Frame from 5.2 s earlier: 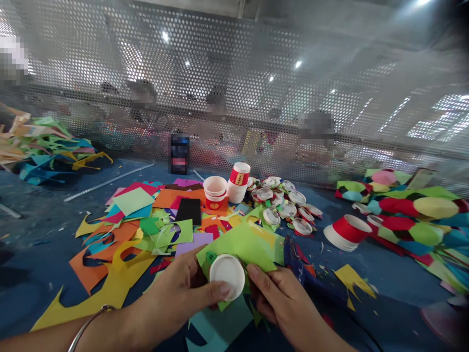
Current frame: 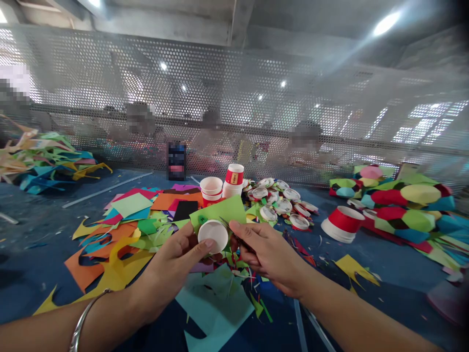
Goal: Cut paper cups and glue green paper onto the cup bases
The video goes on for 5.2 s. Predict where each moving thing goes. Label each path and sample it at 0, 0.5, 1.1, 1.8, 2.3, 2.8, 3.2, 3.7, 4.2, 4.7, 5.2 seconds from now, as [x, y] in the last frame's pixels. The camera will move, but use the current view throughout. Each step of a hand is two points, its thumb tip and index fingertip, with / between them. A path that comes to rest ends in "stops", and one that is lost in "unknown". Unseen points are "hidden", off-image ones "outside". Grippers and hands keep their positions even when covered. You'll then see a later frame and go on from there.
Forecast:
right hand: [231, 221]/[241, 248] [231, 221]/[242, 252] [229, 223]/[246, 251] [229, 227]/[247, 252] [229, 224]/[244, 253] [228, 225]/[242, 255] [228, 226]/[243, 256] [228, 228]/[245, 255] [228, 227]/[244, 254] [227, 227]/[243, 257] [226, 229]/[241, 260]

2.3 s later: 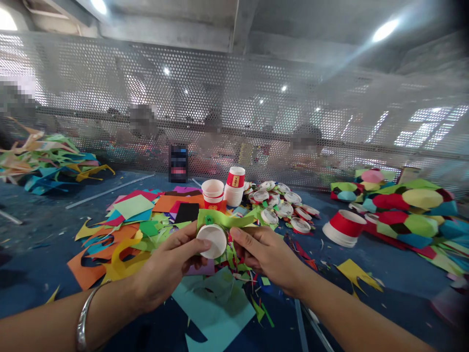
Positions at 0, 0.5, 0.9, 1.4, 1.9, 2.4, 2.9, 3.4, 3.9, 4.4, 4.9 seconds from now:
white paper cup base: [212, 242] [212, 241] [212, 241] [211, 241] [210, 242] [209, 242] [211, 246] [206, 238] [219, 260] [219, 261] [209, 233]
light green paper sheet: [223, 219] [223, 219] [223, 219] [223, 220] [222, 220] [222, 221] [220, 223] [215, 221] [221, 238] [221, 238] [222, 221]
small dark scissors: [235, 248] [235, 248] [235, 249] [236, 249] [236, 250] [234, 250] [234, 252] [236, 248] [243, 229] [244, 232] [232, 240]
left hand: [214, 242]/[217, 238] [215, 240]/[217, 236] [215, 240]/[219, 236] [215, 242]/[216, 240] [216, 242]/[217, 239] [211, 241]/[211, 242] [214, 245]/[217, 243] [209, 234]/[207, 238] [222, 259]/[224, 263] [223, 260]/[224, 263] [213, 233]/[215, 233]
right hand: [231, 227]/[246, 255] [230, 227]/[243, 258] [230, 228]/[245, 259] [230, 230]/[247, 258] [230, 230]/[246, 257] [229, 229]/[245, 260] [228, 231]/[243, 263] [231, 228]/[244, 253] [232, 234]/[235, 238] [230, 238]/[235, 244] [234, 227]/[231, 252]

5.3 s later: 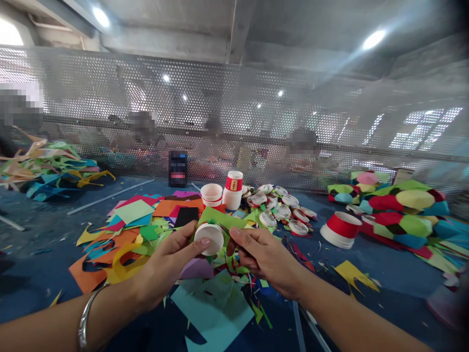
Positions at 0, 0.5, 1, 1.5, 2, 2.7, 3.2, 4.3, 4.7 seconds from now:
white paper cup base: [209, 239] [212, 245] [213, 246] [214, 247] [213, 248] [212, 256] stops
light green paper sheet: [221, 221] [221, 222] [221, 223] [222, 224] [222, 227] [223, 233] [222, 234] stops
small dark scissors: [232, 245] [233, 249] [234, 250] [235, 250] [236, 252] [234, 256] stops
left hand: [211, 239]/[216, 234] [218, 245]/[222, 241] [218, 246]/[222, 242] [217, 247]/[224, 241] [216, 250]/[220, 247] [214, 257]/[219, 255] [216, 262]/[216, 249] [212, 263]/[219, 255] [212, 249]/[220, 254]
right hand: [231, 227]/[233, 255] [229, 229]/[236, 258] [230, 228]/[237, 259] [229, 232]/[240, 259] [229, 237]/[242, 260] [229, 243]/[246, 262] stops

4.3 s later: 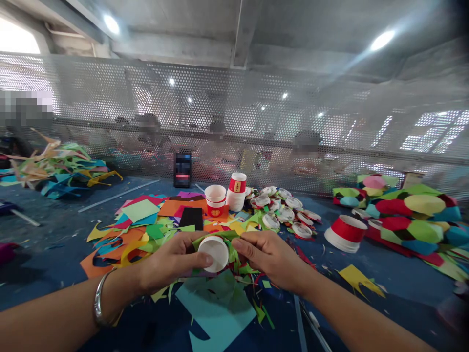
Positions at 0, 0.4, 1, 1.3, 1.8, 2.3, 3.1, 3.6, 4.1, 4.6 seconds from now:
white paper cup base: [213, 253] [213, 253] [212, 258] [211, 259] [210, 259] [212, 266] [211, 269] [220, 247] [219, 240] [223, 247]
light green paper sheet: [223, 235] [223, 236] [224, 238] [223, 240] [224, 241] [224, 245] [216, 244] hidden hidden hidden
small dark scissors: [238, 255] [239, 255] [238, 258] [237, 259] [237, 259] [235, 263] [233, 252] [240, 235] [240, 235] [241, 243]
left hand: [216, 261]/[223, 254] [216, 248]/[223, 253] [217, 252]/[225, 260] [217, 253]/[223, 260] [217, 251]/[221, 260] [221, 258]/[223, 268] [222, 256]/[218, 257] [218, 257]/[219, 245] [216, 248]/[208, 243] [220, 255]/[209, 249]
right hand: [233, 242]/[252, 260] [232, 242]/[250, 261] [232, 244]/[251, 263] [231, 245]/[252, 263] [230, 247]/[250, 263] [228, 249]/[250, 268] [221, 263]/[232, 268] [231, 242]/[238, 251] [238, 229]/[240, 248] [237, 230]/[245, 251]

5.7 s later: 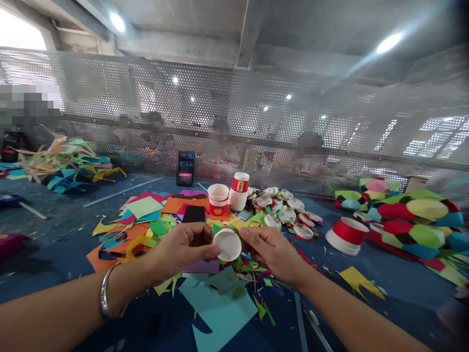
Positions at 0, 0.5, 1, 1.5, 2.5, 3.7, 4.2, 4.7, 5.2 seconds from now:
white paper cup base: [227, 244] [225, 243] [226, 242] [228, 245] [226, 243] [220, 245] [219, 246] [221, 249] [221, 252]
left hand: [223, 252]/[216, 246] [222, 249]/[217, 244] [223, 250]/[214, 246] [225, 254]/[212, 248] [222, 246]/[220, 248] [219, 238]/[226, 238] [217, 236]/[210, 219] [218, 239]/[206, 230] [219, 241]/[206, 233]
right hand: [240, 229]/[252, 252] [242, 227]/[251, 251] [242, 227]/[251, 252] [241, 228]/[251, 251] [243, 231]/[256, 253] [240, 236]/[259, 254] [239, 237]/[258, 256] [238, 239]/[259, 256] [238, 242]/[260, 258]

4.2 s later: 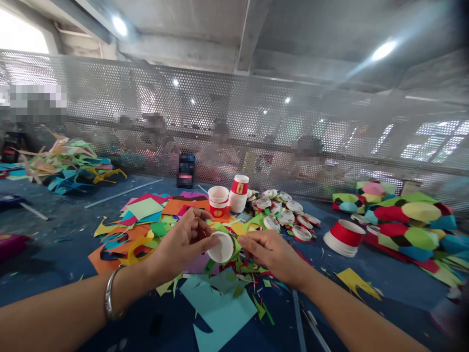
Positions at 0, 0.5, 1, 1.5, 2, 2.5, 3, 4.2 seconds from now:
white paper cup base: [220, 246] [222, 250] [222, 253] [222, 253] [223, 256] [223, 251] [223, 254] [210, 228]
small dark scissors: [242, 247] [241, 250] [241, 251] [241, 252] [241, 253] [242, 251] [242, 252] [239, 257]
left hand: [218, 237]/[211, 221] [219, 240]/[207, 231] [220, 242]/[207, 234] [219, 243]/[205, 235] [220, 247]/[207, 236] [221, 250]/[216, 244] [221, 249]/[220, 243] [214, 233]/[209, 228]
right hand: [239, 238]/[258, 257] [238, 240]/[259, 256] [238, 242]/[259, 259] [238, 243]/[258, 259] [236, 245]/[256, 260] [238, 242]/[260, 257] [238, 242]/[258, 257] [222, 267]/[241, 264]

